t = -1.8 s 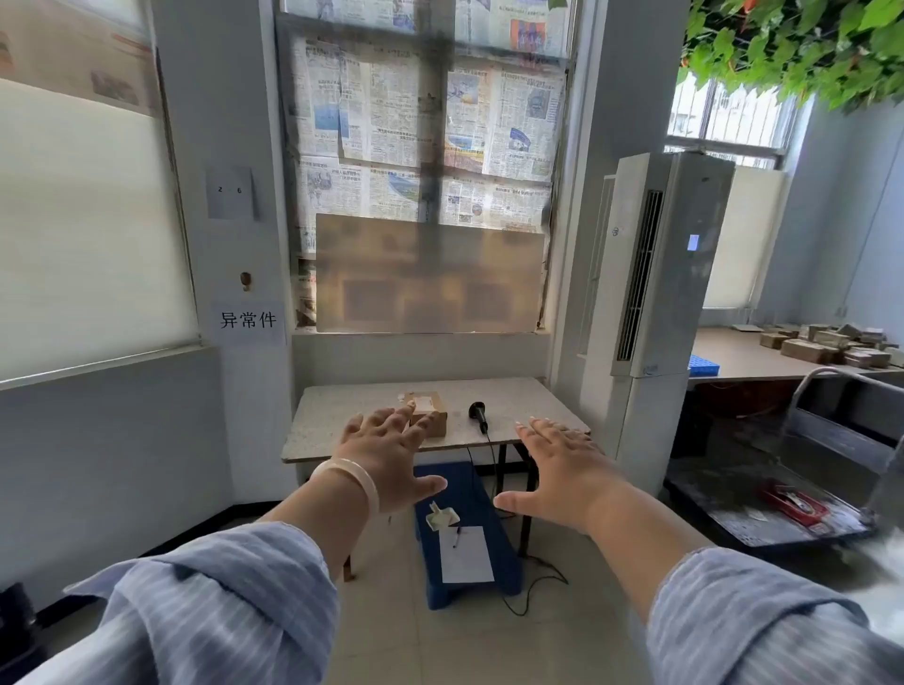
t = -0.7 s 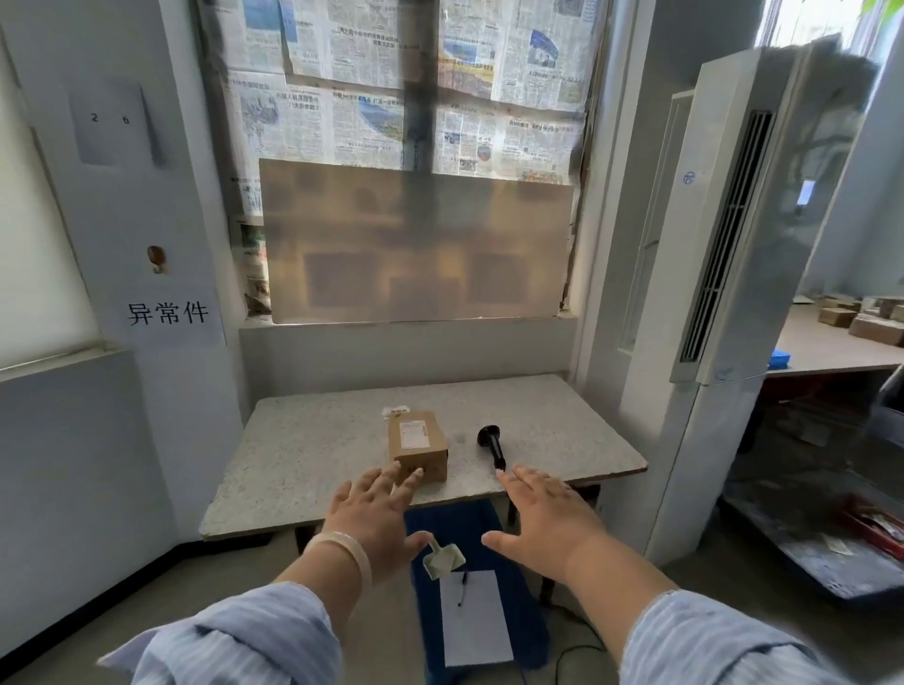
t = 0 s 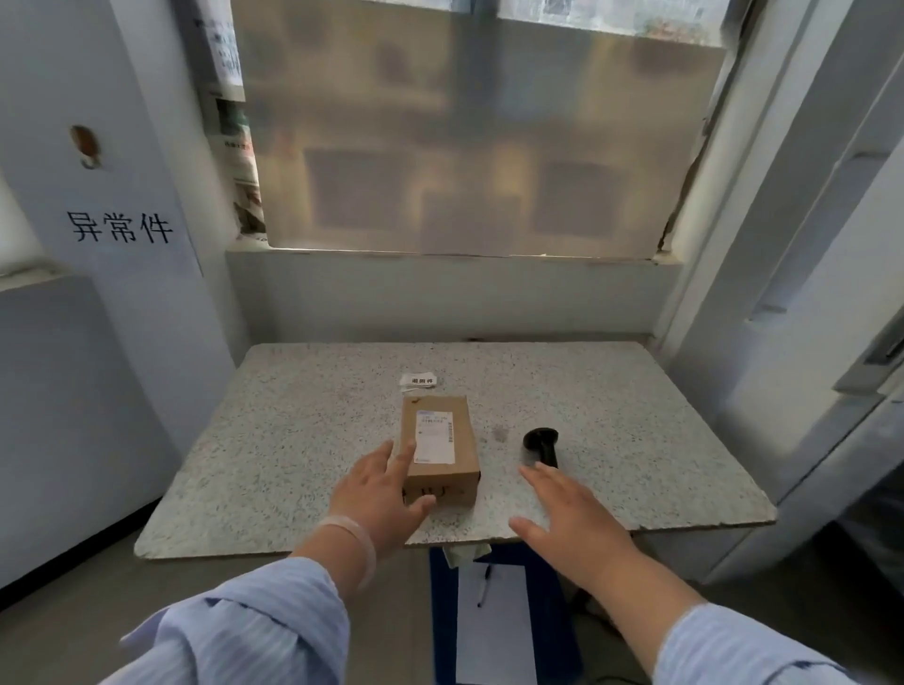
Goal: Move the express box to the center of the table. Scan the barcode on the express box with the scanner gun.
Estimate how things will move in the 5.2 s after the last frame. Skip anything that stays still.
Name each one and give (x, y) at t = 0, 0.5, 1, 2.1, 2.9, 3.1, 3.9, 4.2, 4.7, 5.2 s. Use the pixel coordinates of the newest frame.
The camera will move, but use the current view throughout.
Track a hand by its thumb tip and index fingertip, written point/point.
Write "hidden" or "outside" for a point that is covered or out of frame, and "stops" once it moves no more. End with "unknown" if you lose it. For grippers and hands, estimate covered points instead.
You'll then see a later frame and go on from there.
brown cardboard express box: (439, 446) (439, 446) (439, 442) (455, 417) (450, 415) (453, 403) (465, 388) (465, 389) (463, 392) (459, 423)
black barcode scanner gun: (542, 446) (542, 446) (542, 446) (545, 450) (543, 425) (535, 390) (512, 363) (512, 362) (512, 362) (516, 401)
left hand: (434, 489)/(410, 432) (424, 443)/(410, 416) (432, 448)/(418, 413) (458, 427)/(438, 390) (451, 427)/(432, 387) (454, 415)/(434, 375) (471, 399)/(450, 360) (470, 401)/(450, 360) (470, 402)/(450, 363) (462, 429)/(442, 389)
right hand: (510, 514)/(521, 460) (462, 451)/(472, 425) (451, 450)/(459, 416) (532, 434)/(549, 414) (532, 413)/(546, 393) (524, 379)/(539, 358) (498, 354)/(514, 329) (498, 352)/(514, 327) (499, 353)/(518, 326) (503, 393)/(518, 365)

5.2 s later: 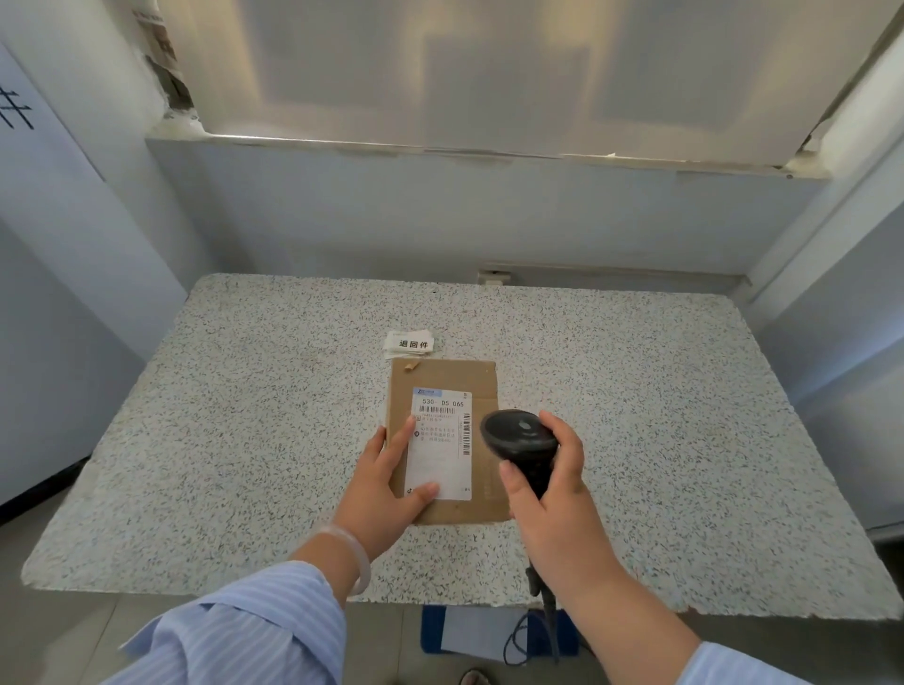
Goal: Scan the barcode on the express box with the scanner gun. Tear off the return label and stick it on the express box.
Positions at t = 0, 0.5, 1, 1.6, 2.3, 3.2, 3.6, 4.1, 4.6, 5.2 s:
brown cardboard express box: (445, 441) (432, 481) (423, 486) (426, 491) (437, 496) stops
black barcode scanner gun: (527, 463) (525, 482) (554, 467) (546, 449) hidden hidden hidden (546, 489) stops
white return label sticker: (411, 343) (411, 343) (411, 343) (411, 343) (411, 343) (416, 340) (424, 337) (433, 331) (449, 368) (461, 379)
left hand: (437, 483)/(413, 413) (423, 513)/(402, 448) (417, 511)/(399, 447) (415, 496)/(394, 445) (390, 337)/(390, 330) (393, 337)/(393, 330) (405, 336)/(402, 320) (412, 328)/(417, 329) (456, 367)/(452, 346) (462, 383)/(463, 381)
right hand: (502, 465)/(536, 410) (512, 490)/(541, 443) (538, 460)/(568, 437) (528, 451)/(556, 412) (436, 341)/(438, 335) (431, 334)/(433, 332) (437, 331)/(439, 327) (453, 333)/(452, 332) (464, 375)/(470, 370) (473, 379)/(465, 384)

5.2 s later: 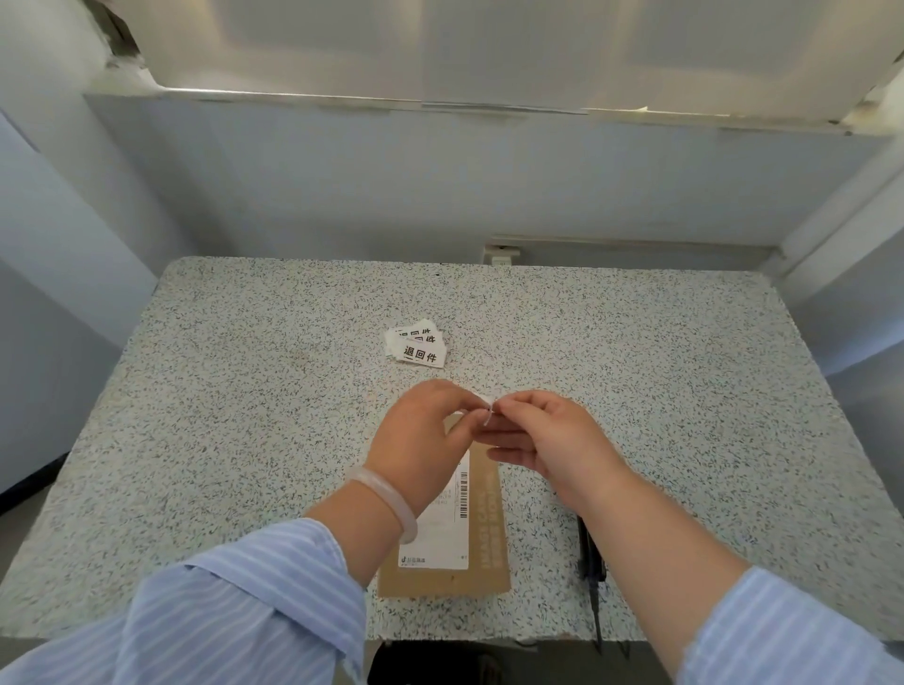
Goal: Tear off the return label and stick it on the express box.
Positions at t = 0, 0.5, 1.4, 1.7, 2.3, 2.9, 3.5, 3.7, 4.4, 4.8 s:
white return label sticker: (483, 403) (469, 403) (468, 422) (467, 423) (470, 420) (470, 417) (490, 407) (489, 411) (479, 428) (486, 431)
left hand: (485, 409)/(485, 404) (479, 417)/(477, 404) (470, 421)/(465, 424) (464, 420)/(469, 420) (470, 422)/(470, 418) (452, 413)/(452, 399) (454, 413)/(459, 423) (455, 421)/(461, 426) (448, 426)/(449, 431) (450, 437)/(459, 436)
right hand: (498, 402)/(488, 409) (484, 411)/(477, 415) (469, 425)/(464, 427) (471, 419)/(468, 425) (475, 416)/(472, 421) (501, 421)/(492, 430) (503, 405)/(504, 400) (503, 408)/(502, 403) (495, 421)/(498, 397) (502, 420)/(504, 392)

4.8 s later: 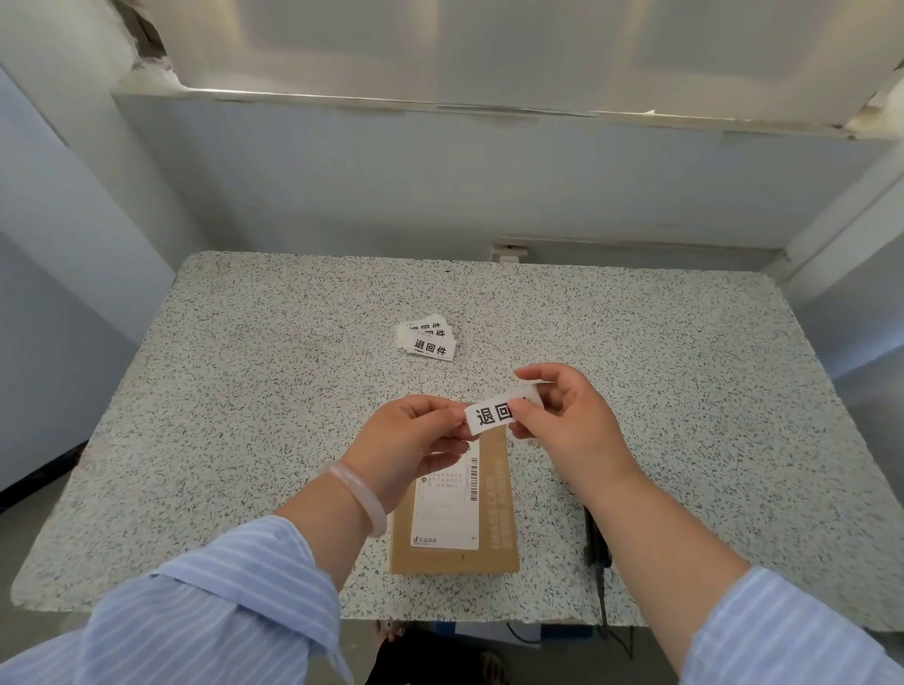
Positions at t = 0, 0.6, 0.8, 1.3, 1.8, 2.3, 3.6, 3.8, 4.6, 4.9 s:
white return label sticker: (499, 411) (472, 406) (473, 405) (476, 400) (485, 400) (481, 402) (472, 407) (462, 416) (454, 439) (452, 442)
white label backing paper: hidden hidden hidden hidden hidden (440, 410) (341, 435) stops
left hand: (464, 417)/(472, 416) (468, 411)/(470, 412) (470, 406)/(474, 409) (474, 398)/(480, 402) (474, 402)/(483, 403) (417, 408)/(427, 412) (467, 419)/(461, 410) (444, 420)/(443, 416) (429, 427)/(427, 436) (429, 430)/(420, 444)
right hand: (514, 401)/(516, 375) (472, 408)/(471, 401) (473, 404)/(469, 403) (480, 399)/(473, 398) (487, 393)/(483, 401) (508, 397)/(503, 405) (465, 413)/(457, 421) (483, 413)/(477, 407) (480, 430)/(483, 435) (477, 430)/(481, 438)

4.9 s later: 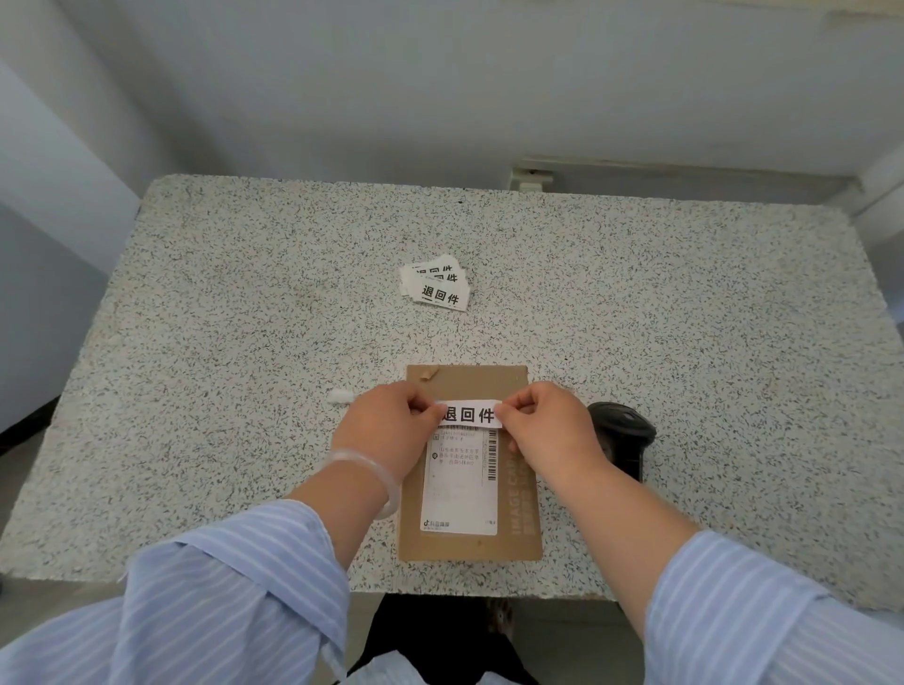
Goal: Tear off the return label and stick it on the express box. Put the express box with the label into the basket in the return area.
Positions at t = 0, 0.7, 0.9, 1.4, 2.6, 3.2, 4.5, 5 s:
brown cardboard express box: (469, 465) (469, 465) (469, 465) (469, 464) (222, 600) hidden outside outside
white return label sticker: (469, 414) (467, 414) (465, 413) (466, 415) (115, 568) hidden hidden outside
left hand: (442, 401)/(432, 417) (444, 420)/(435, 375) (441, 454)/(438, 413) (439, 476)/(412, 388) outside unknown
right hand: (499, 400)/(502, 409) (498, 413)/(502, 392) (491, 451)/(486, 408) (497, 474)/(514, 396) (240, 683)/(195, 486) unknown

